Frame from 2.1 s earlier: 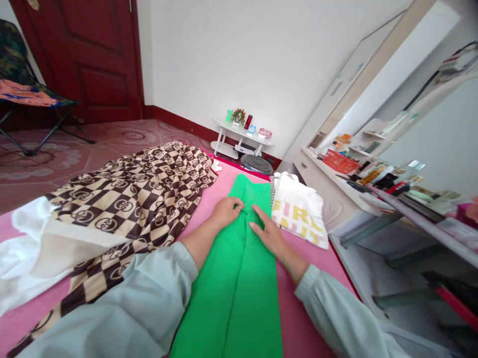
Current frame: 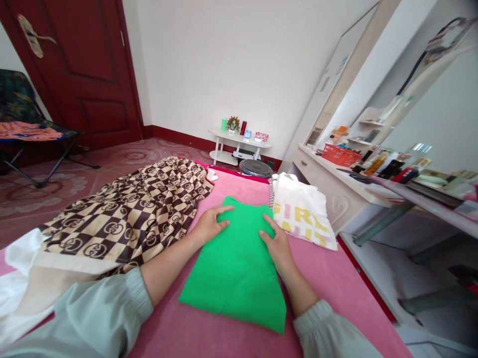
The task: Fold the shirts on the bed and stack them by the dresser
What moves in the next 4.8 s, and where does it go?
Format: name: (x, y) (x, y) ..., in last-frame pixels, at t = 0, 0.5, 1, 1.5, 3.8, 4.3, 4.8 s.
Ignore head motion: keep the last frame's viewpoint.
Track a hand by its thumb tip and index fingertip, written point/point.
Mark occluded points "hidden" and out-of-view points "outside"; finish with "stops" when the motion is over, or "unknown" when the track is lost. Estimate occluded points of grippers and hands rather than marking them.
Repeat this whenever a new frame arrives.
green buttoned shirt: (239, 261) (240, 261) (242, 257) (241, 255) (216, 221) (238, 280) (237, 284)
left hand: (229, 221)/(234, 206) (243, 230)/(245, 214) (250, 250)/(249, 228) (220, 294)/(227, 254) (235, 343)/(230, 339) (244, 312)/(248, 292) (239, 285)/(237, 249)
right hand: (261, 229)/(263, 213) (260, 226)/(258, 207) (250, 234)/(252, 219) (254, 305)/(259, 268) (262, 210)/(261, 209) (274, 257)/(268, 243) (258, 227)/(253, 222)

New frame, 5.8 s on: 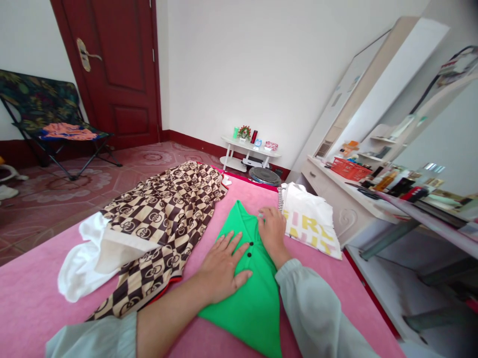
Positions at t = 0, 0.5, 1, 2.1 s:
green buttoned shirt: (250, 276) (251, 277) (244, 275) (326, 226)
right hand: (261, 218)/(259, 214) (264, 241)/(262, 232) unknown

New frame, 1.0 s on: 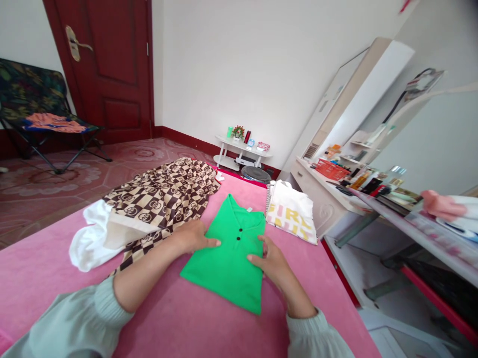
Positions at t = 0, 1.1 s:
green buttoned shirt: (233, 254) (300, 212)
left hand: (219, 241)/(201, 241) (234, 240)/(231, 250)

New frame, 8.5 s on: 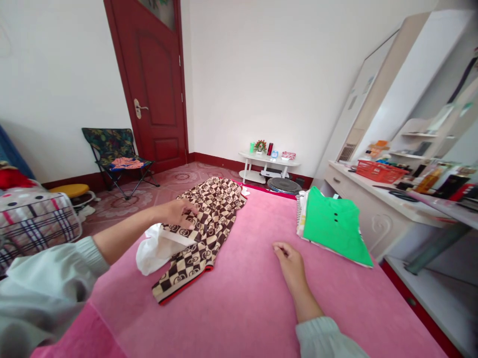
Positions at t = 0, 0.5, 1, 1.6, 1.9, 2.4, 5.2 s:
brown and beige checkered shirt: (203, 221) (202, 231) (233, 259) (227, 269) (238, 285) (237, 274) (272, 218)
left hand: (193, 224)/(197, 215) (200, 182)/(199, 183) (282, 353)/(296, 334) (241, 230)/(238, 212) (260, 267)/(274, 257) (271, 355)/outside (236, 227)/(244, 221)
right hand: (277, 247)/(273, 246) (276, 246)/(273, 245) (298, 239)/(285, 241) (242, 289)/(234, 275) (273, 253)/(267, 250) (257, 269)/(252, 265) (336, 232)/(340, 228)

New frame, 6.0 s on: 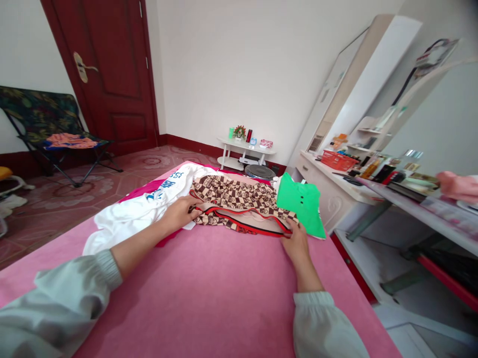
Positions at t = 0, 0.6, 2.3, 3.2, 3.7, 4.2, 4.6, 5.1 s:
brown and beige checkered shirt: (239, 202) (235, 205) (225, 259) (239, 246) (239, 247) (243, 246) (230, 244) (226, 248)
left hand: (200, 211)/(205, 204) (198, 194)/(197, 194) (192, 273)/(190, 275) (243, 228)/(242, 216) (243, 228)/(242, 216) (242, 228)/(242, 217) (227, 217)/(223, 203) (200, 196)/(202, 193)
right hand: (282, 232)/(285, 218) (306, 224)/(302, 224) (297, 308)/(293, 309) (263, 211)/(262, 214) (263, 203)/(266, 204) (295, 203)/(303, 199) (247, 249)/(244, 234) (182, 309)/(185, 297)

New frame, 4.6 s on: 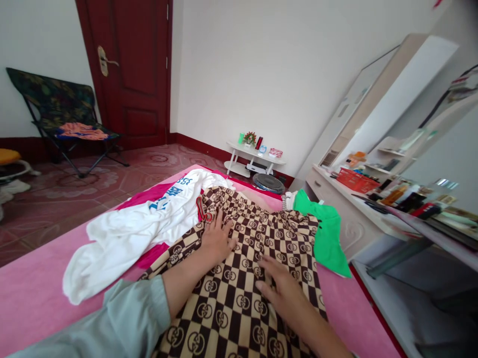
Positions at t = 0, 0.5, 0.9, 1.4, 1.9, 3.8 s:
brown and beige checkered shirt: (239, 273) (234, 280) (230, 270) (239, 271) (236, 280) (237, 270)
left hand: (236, 237)/(232, 219) (208, 209)/(210, 205) (211, 202)/(208, 196) (232, 215)/(236, 209) (255, 247)/(261, 234) (221, 199)/(223, 192)
right hand: (260, 285)/(256, 263) outside/(180, 347) unknown

